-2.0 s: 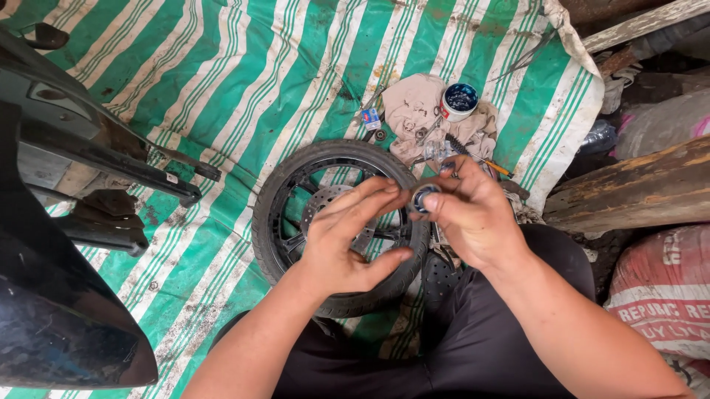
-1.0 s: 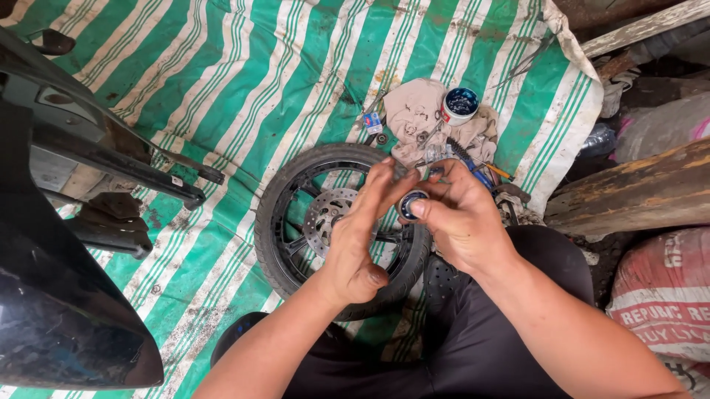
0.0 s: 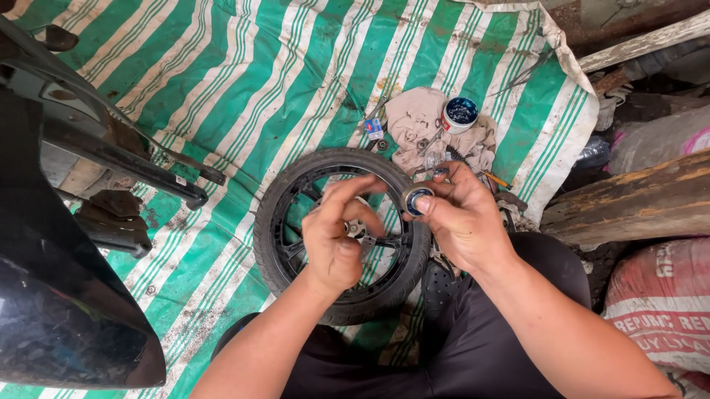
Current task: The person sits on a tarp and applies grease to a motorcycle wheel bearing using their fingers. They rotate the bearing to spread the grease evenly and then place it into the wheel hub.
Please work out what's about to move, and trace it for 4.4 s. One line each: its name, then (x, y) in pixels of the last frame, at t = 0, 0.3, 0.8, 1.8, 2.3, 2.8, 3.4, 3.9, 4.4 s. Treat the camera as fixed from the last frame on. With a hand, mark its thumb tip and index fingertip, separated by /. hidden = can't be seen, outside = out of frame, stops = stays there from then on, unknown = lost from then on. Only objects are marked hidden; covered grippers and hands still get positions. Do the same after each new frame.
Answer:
greased metal ball bearing: (418, 201) (422, 198) (417, 202) (431, 187) (411, 203) (419, 189) (433, 184) (416, 205) (410, 216)
left hand: (352, 255)/(380, 177) (375, 260)/(389, 173) (367, 250)/(373, 175) (356, 240)/(376, 169) (373, 252)/(379, 157) (375, 254)/(395, 169) (369, 251)/(382, 173) (391, 260)/(386, 162) (402, 282)/(399, 167)
right hand: (418, 200)/(438, 175) (423, 194)/(442, 169) (418, 202)/(437, 177) (431, 190)/(450, 169) (413, 201)/(433, 178) (422, 188)/(439, 166) (434, 186)/(452, 163) (419, 200)/(436, 175) (412, 211)/(430, 183)

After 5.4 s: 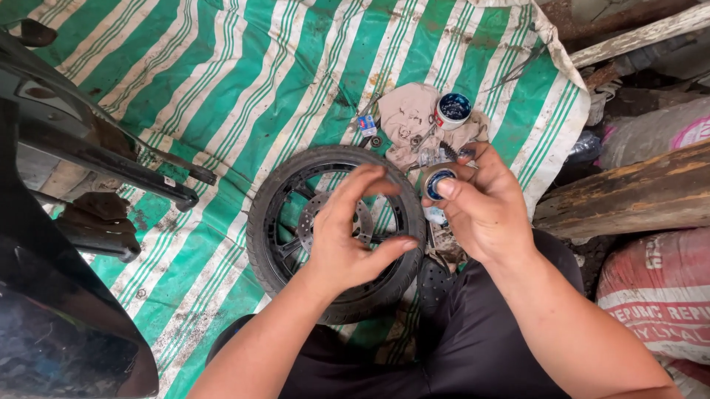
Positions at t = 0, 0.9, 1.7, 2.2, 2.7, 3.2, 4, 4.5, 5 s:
greased metal ball bearing: (439, 183) (417, 218) (409, 208) (408, 194) (407, 202) (408, 216) (382, 205) (399, 214) (396, 204)
left hand: (416, 246)/(382, 169) (410, 245)/(410, 158) (411, 233)/(387, 149) (410, 207)/(393, 196) (395, 188)/(390, 193) (416, 243)/(395, 167) (382, 238)/(380, 183) (393, 244)/(394, 188) (391, 233)/(390, 183)
right hand: (444, 185)/(463, 158) (471, 213)/(432, 205) (463, 212)/(428, 203) (439, 228)/(426, 205) (422, 251)/(414, 211) (444, 222)/(423, 168) (438, 251)/(445, 176) (428, 262)/(412, 206) (449, 234)/(412, 207)

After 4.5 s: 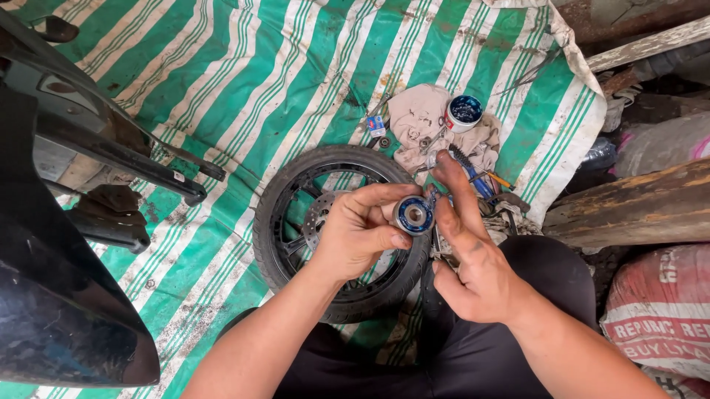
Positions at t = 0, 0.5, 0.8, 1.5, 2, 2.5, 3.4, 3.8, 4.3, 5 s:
greased metal ball bearing: (414, 215) (412, 205) (415, 210) (417, 210) (416, 204) (419, 208) (419, 228) (418, 227) (418, 233) (402, 195)
left hand: (405, 245)/(409, 189) (405, 234)/(407, 183) (404, 241)/(409, 186) (422, 241)/(398, 198) (415, 217)/(408, 207) (408, 201)/(405, 186) (394, 236)/(428, 213) (391, 234)/(424, 213) (394, 239)/(426, 218) (395, 220)/(399, 171)
right hand: (441, 266)/(430, 207) (462, 238)/(429, 209) (478, 232)/(464, 209) (454, 238)/(431, 205) (439, 257)/(424, 207) (437, 276)/(431, 211) (471, 219)/(425, 212) (481, 218)/(449, 217) (473, 218)/(419, 218) (484, 257)/(452, 205)

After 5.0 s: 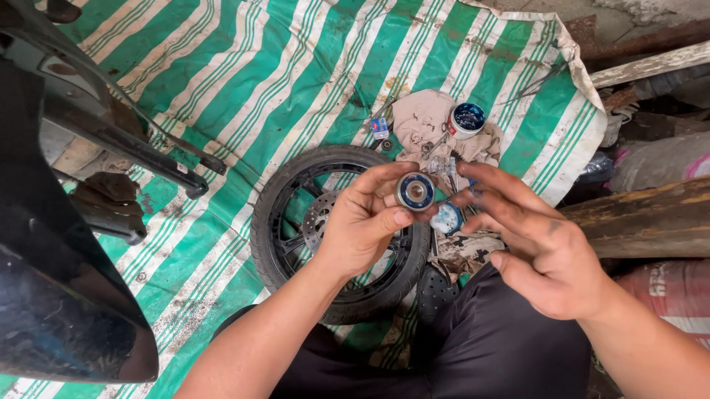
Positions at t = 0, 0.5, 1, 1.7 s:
greased metal ball bearing: (416, 192) (429, 202) (410, 199) (413, 187)
left hand: (408, 217)/(413, 168) (416, 223)/(427, 181) (403, 227)/(405, 178) (409, 218)/(398, 170)
right hand: (495, 258)/(468, 205) (486, 225)/(443, 197) (539, 217)/(511, 196) (474, 246)/(446, 224)

